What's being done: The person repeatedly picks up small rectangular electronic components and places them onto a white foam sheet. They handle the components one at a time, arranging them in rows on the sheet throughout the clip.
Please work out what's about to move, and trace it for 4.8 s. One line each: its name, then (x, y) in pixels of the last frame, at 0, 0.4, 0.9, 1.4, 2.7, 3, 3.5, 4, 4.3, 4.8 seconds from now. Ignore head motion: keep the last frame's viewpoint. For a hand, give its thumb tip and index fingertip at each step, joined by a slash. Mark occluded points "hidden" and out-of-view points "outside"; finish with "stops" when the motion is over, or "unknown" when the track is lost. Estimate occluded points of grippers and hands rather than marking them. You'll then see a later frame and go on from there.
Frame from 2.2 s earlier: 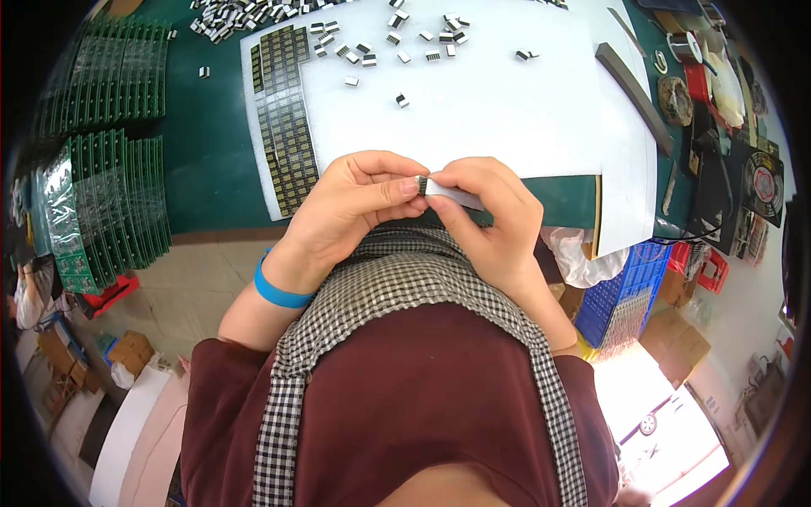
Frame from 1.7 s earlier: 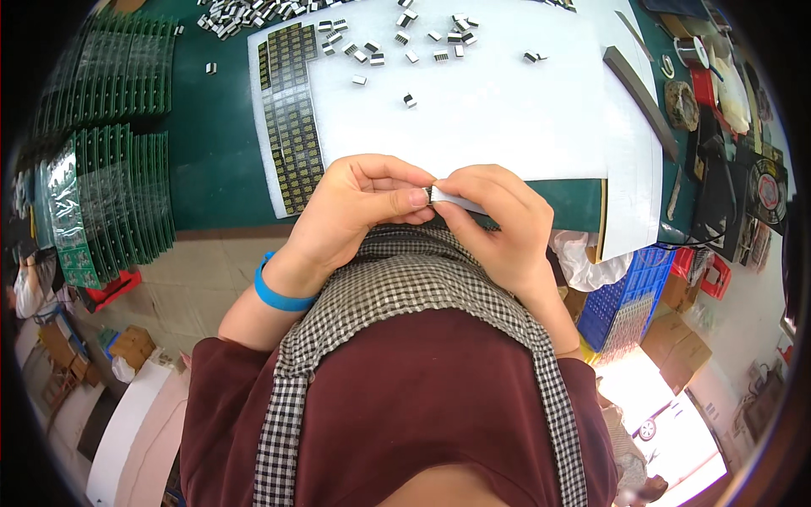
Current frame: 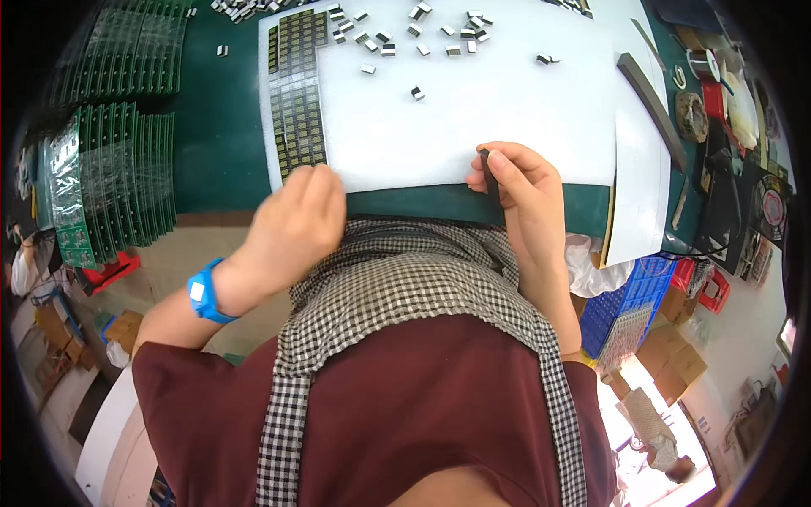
black foam strip with white backing: (490, 184) (457, 196) (464, 190) (471, 184) (466, 182) (464, 175) (449, 187) (467, 183) (478, 181) (468, 169)
small rectangular component: hidden (429, 192) (426, 221) hidden hidden hidden hidden hidden hidden hidden
small rectangular component: hidden hidden hidden hidden hidden hidden (391, 180) (421, 203) (442, 162) (478, 94)
left hand: (317, 202)/(325, 188) (414, 187)/(427, 172) (417, 219)/(435, 188) (322, 191)/(329, 166) (376, 147)/(402, 111) (325, 181)/(332, 156) (381, 176)/(388, 145) (413, 196)/(425, 151) (336, 157)/(347, 119) (340, 169)/(343, 149)
right hand: (492, 155)/(478, 149) (438, 201)/(441, 178) (434, 223)/(432, 208) (475, 176)/(460, 165) (471, 182)/(465, 166) (471, 176)/(461, 163) (426, 197)/(431, 156) (427, 208)/(413, 177) (473, 169)/(467, 160) (462, 175)/(457, 149)

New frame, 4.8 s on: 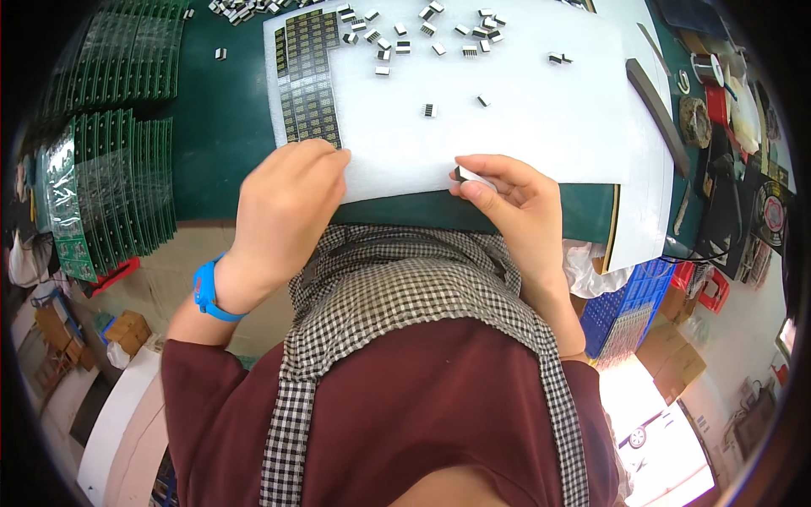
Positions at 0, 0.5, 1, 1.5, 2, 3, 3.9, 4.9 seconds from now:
black foam strip with white backing: (473, 179) (461, 196) (450, 204) (496, 158) (459, 194) (475, 181) (447, 201) (479, 181)
small rectangular component: hidden (436, 193) (431, 200) (397, 122) stops
small rectangular component: hidden hidden hidden hidden (434, 192) (428, 92) stops
left hand: (342, 179)/(345, 159) (420, 186)/(434, 176) (422, 207)/(439, 186) (334, 180)/(349, 147) (424, 182)/(434, 150) (337, 161)/(340, 149) (429, 198)/(445, 154) (395, 172)/(402, 140)
right hand: (467, 185)/(461, 158) (448, 205)/(451, 180) (448, 207)/(446, 188) (494, 164)/(489, 145) (442, 201)/(449, 169) (474, 183)/(467, 167) (444, 204)/(440, 169) (471, 187)/(489, 135)

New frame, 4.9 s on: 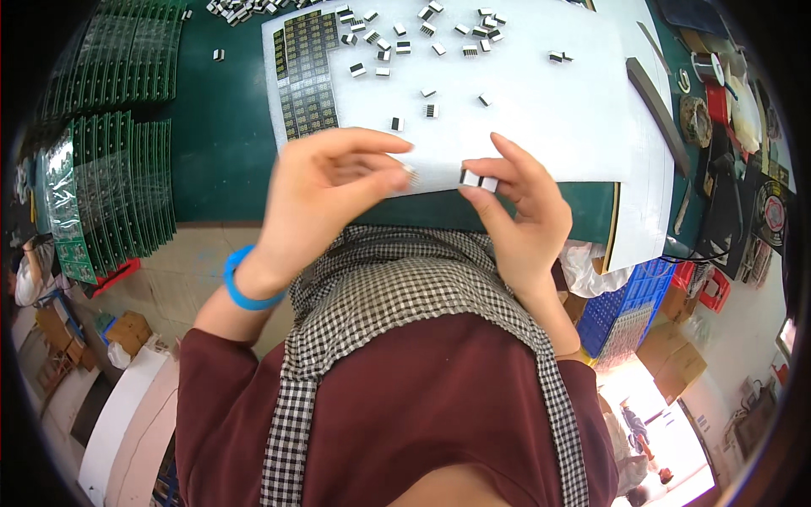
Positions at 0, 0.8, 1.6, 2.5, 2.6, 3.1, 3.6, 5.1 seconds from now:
black foam strip with white backing: (479, 181) (482, 187) (466, 185) (468, 192) (471, 196) hidden hidden (452, 204)
left hand: (395, 171)/(401, 140) (369, 135)/(382, 92) (432, 174)/(439, 136) (439, 180)/(441, 133) (436, 184)/(443, 135) (441, 188)/(442, 133) (340, 132)/(345, 107) (438, 203)/(454, 172)
right hand: (470, 187)/(489, 135) (470, 197)/(481, 150) (451, 188)/(481, 124) (453, 194)/(458, 177) (451, 199)/(456, 179) (458, 199)/(458, 181) (470, 209)/(467, 225) (462, 207)/(459, 169)

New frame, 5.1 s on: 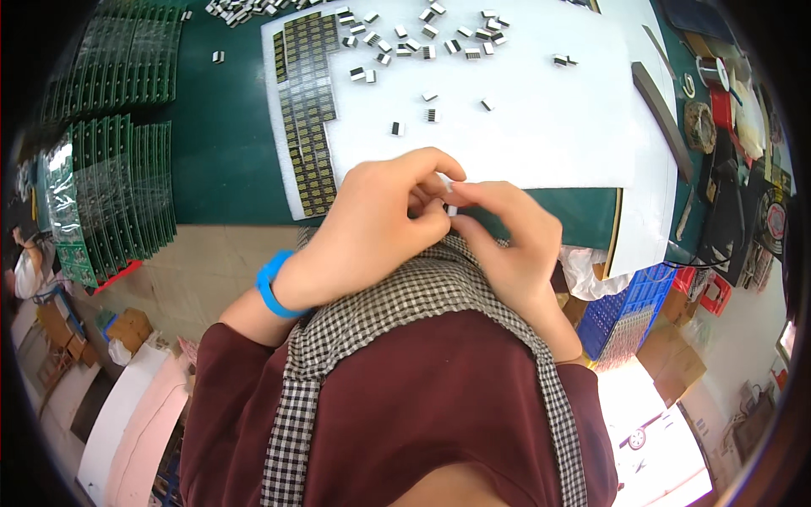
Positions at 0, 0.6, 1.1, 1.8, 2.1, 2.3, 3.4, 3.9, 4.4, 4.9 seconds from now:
black foam strip with white backing: (452, 210) (461, 183) (452, 192) hidden hidden hidden hidden hidden hidden hidden
black foam strip with white backing: hidden hidden hidden hidden hidden hidden (628, 249) (625, 256) (628, 254) (655, 285)
left hand: (438, 209)/(454, 178) (333, 136)/(335, 114) (427, 181)/(432, 138) (418, 155)/(423, 122) (467, 67)/(520, 37) (643, 237)/(671, 234) (640, 248)/(656, 248) (639, 248)/(654, 249) (637, 251)/(653, 253) (613, 233)/(617, 219)
right hand: (462, 214)/(459, 176) (467, 194)/(478, 148) (458, 199)/(500, 126) (460, 205)/(489, 157) (643, 281)/(635, 268) (658, 267)/(645, 246) (652, 255)/(645, 239) (646, 269)/(635, 259) (649, 256)/(636, 247) (669, 283)/(664, 271)

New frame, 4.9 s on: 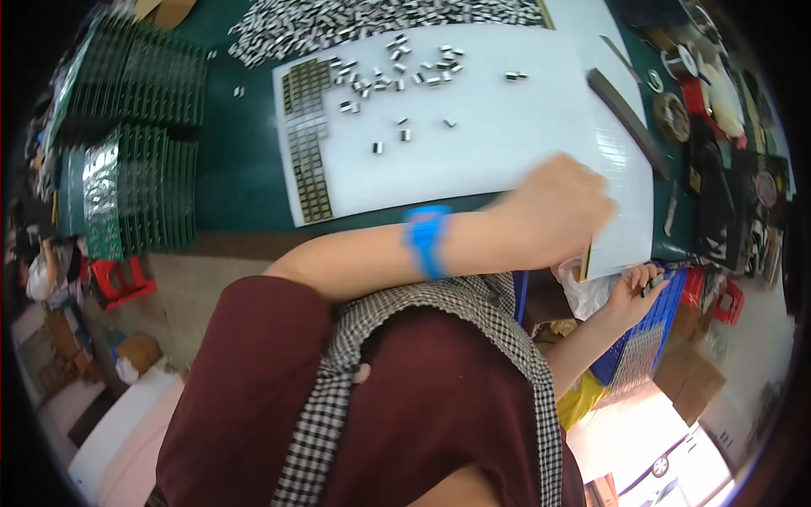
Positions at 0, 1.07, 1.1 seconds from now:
black foam strip with white backing: (653, 285) (437, 198) (437, 198)
left hand: (588, 226)/(590, 213) (405, 181)/(419, 177) (407, 182)/(420, 178)
right hand: (667, 281)/(660, 270) (418, 203)/(433, 185) (419, 205)/(433, 187)

